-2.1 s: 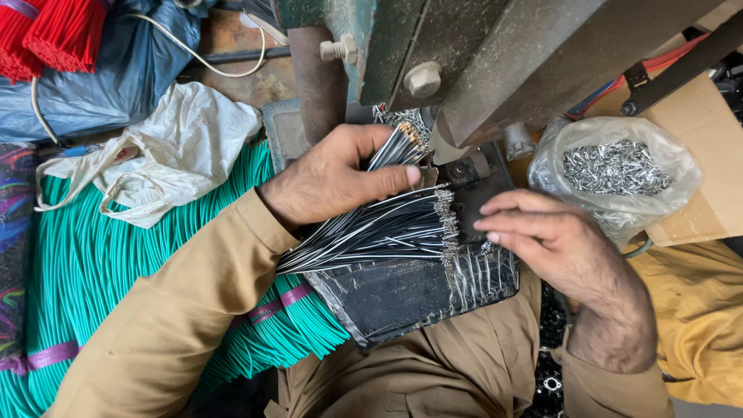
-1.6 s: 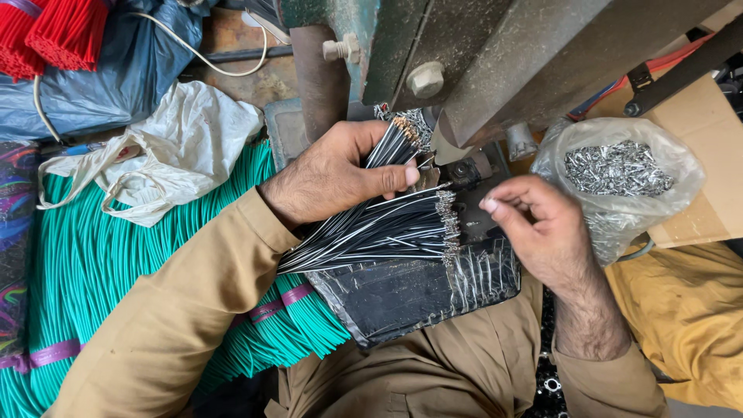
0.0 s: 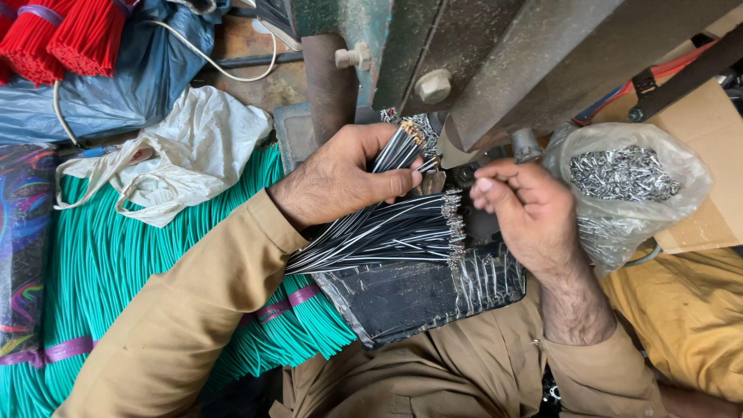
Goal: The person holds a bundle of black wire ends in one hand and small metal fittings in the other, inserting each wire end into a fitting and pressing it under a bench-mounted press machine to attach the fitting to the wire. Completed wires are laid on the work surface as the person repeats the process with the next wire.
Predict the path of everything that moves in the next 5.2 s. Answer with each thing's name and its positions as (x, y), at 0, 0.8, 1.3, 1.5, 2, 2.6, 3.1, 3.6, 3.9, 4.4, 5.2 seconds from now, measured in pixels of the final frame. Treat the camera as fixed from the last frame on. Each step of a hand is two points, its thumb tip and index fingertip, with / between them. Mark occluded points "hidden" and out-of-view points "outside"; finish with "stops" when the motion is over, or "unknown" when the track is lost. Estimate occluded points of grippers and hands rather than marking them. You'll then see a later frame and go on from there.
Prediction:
left hand: (418, 179)/(418, 173) (413, 177)/(415, 173) (424, 184)/(425, 174) (419, 181)/(423, 175) (421, 181)/(422, 171) (419, 179)/(420, 171) (427, 177)/(423, 171) (426, 178)/(420, 176) (425, 196)/(419, 180) (421, 203)/(420, 174) (421, 183)/(419, 176)
right hand: (481, 185)/(477, 176) (459, 187)/(457, 177) (486, 240)/(487, 231) (488, 245)/(486, 231) (493, 194)/(486, 184) (453, 173)/(451, 170) (451, 173)/(450, 167) (449, 175)/(448, 171) (514, 191)/(511, 180) (621, 178)/(621, 169) (498, 214)/(492, 206)

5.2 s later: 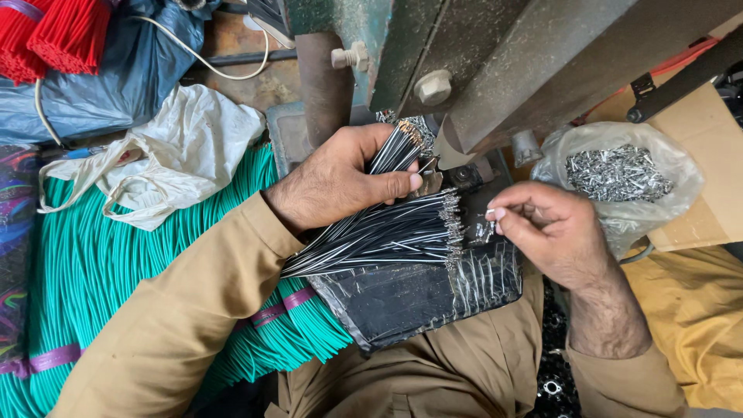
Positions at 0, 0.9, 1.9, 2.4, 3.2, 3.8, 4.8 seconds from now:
bundle of black wires: (394, 157) (380, 149) (371, 145) (372, 139) stops
left hand: (419, 182)/(417, 176) (402, 169)/(402, 171) (386, 169)/(393, 171) (388, 164)/(392, 168) stops
right hand: (495, 213)/(489, 204) (487, 154)/(485, 153) (435, 138)/(434, 128) (444, 133)/(433, 122) (436, 123)/(428, 103) (429, 136)/(428, 124) (444, 139)/(438, 124)

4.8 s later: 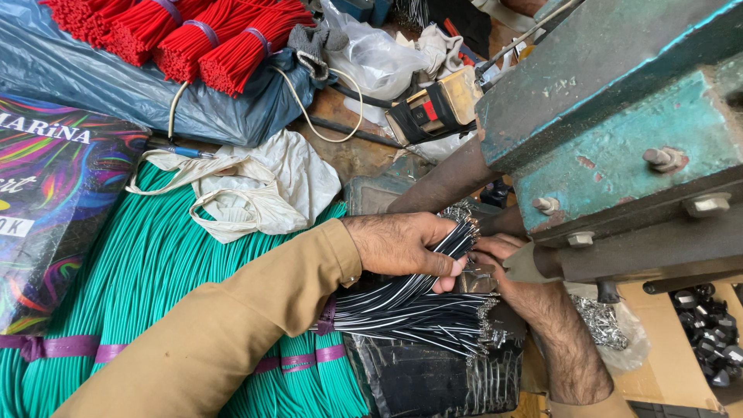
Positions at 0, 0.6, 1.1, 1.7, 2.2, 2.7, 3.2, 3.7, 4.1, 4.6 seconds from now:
bundle of black wires: (453, 244) (453, 244) (453, 244) (454, 243) (456, 247) (463, 269) stops
left hand: (461, 271)/(456, 274) (461, 270)/(457, 272) (460, 271)/(455, 273) (460, 271)/(457, 273) (464, 275)/(459, 275) (475, 292)/(469, 294) (475, 290)/(467, 292) (471, 288)/(473, 283) (467, 288)/(465, 285) (464, 292)/(460, 289)
right hand: (481, 259)/(478, 246) (479, 249)/(474, 240) (471, 259)/(468, 247) (478, 248)/(473, 241) (497, 260)/(488, 248) (519, 342)/(515, 327) (514, 321)/(510, 316) (479, 290)/(478, 294) (476, 294)/(474, 295) (493, 354)/(492, 342)

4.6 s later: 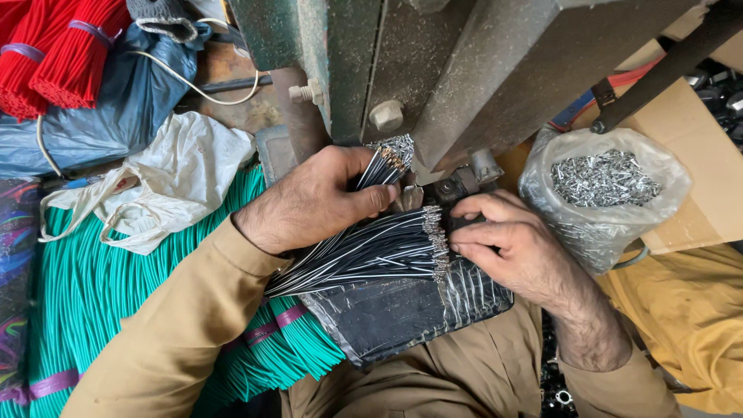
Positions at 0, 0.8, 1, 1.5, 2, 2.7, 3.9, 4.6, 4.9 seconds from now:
bundle of black wires: (378, 174) (377, 172) (378, 173) (374, 175) (377, 175) (374, 173) (398, 205) (380, 184) (376, 176)
left hand: (389, 200)/(390, 196) (393, 191)/(396, 192) (398, 192)/(395, 198) (405, 200)/(394, 198) (393, 187)/(382, 167) (399, 194)/(399, 191) (398, 228)/(390, 206) (404, 208)/(402, 202) (401, 195)/(404, 192)
right hand: (459, 249)/(455, 238) (435, 187)/(434, 184) (434, 188)/(432, 185) (434, 202)/(431, 189) (499, 236)/(492, 225) (438, 189)/(437, 187) (489, 235)/(482, 218) (476, 202)/(474, 192) (442, 188)/(443, 184)

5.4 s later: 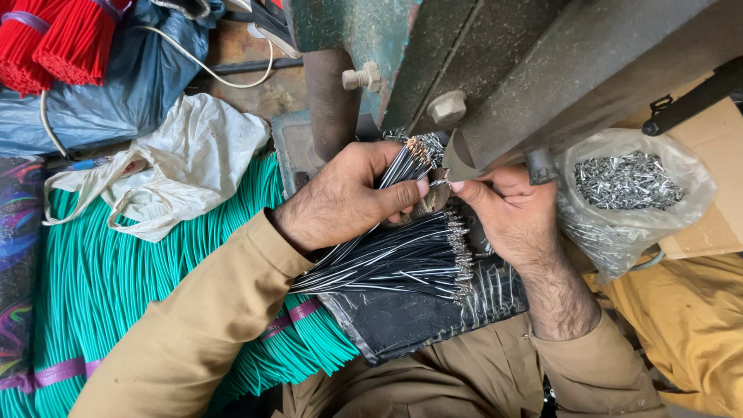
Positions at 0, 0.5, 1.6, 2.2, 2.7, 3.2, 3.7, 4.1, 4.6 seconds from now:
right hand: (457, 185)/(458, 176) (479, 215)/(475, 205) (465, 183)/(463, 176) (458, 190)/(455, 180) (483, 242)/(490, 233) (465, 183)/(469, 184) (457, 182)/(456, 176) (456, 191)/(455, 185) (504, 252)/(508, 241)

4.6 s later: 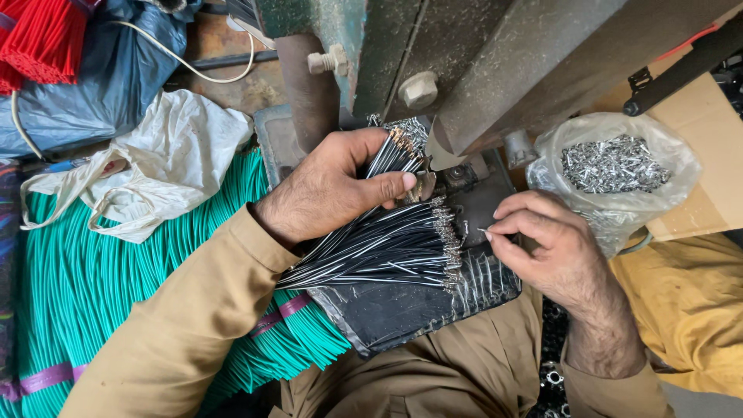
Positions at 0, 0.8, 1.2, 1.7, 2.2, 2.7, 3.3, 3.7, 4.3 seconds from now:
small metal fitting: (484, 231) (427, 171) (428, 170) hidden hidden hidden hidden hidden hidden
right hand: (493, 239)/(496, 227) (443, 173)/(440, 162) (442, 172)/(439, 164) (477, 230)/(474, 219) (453, 172)/(457, 169) (446, 175)/(451, 167) (468, 244)/(468, 234) (466, 235)/(464, 217) (473, 175)/(470, 170)

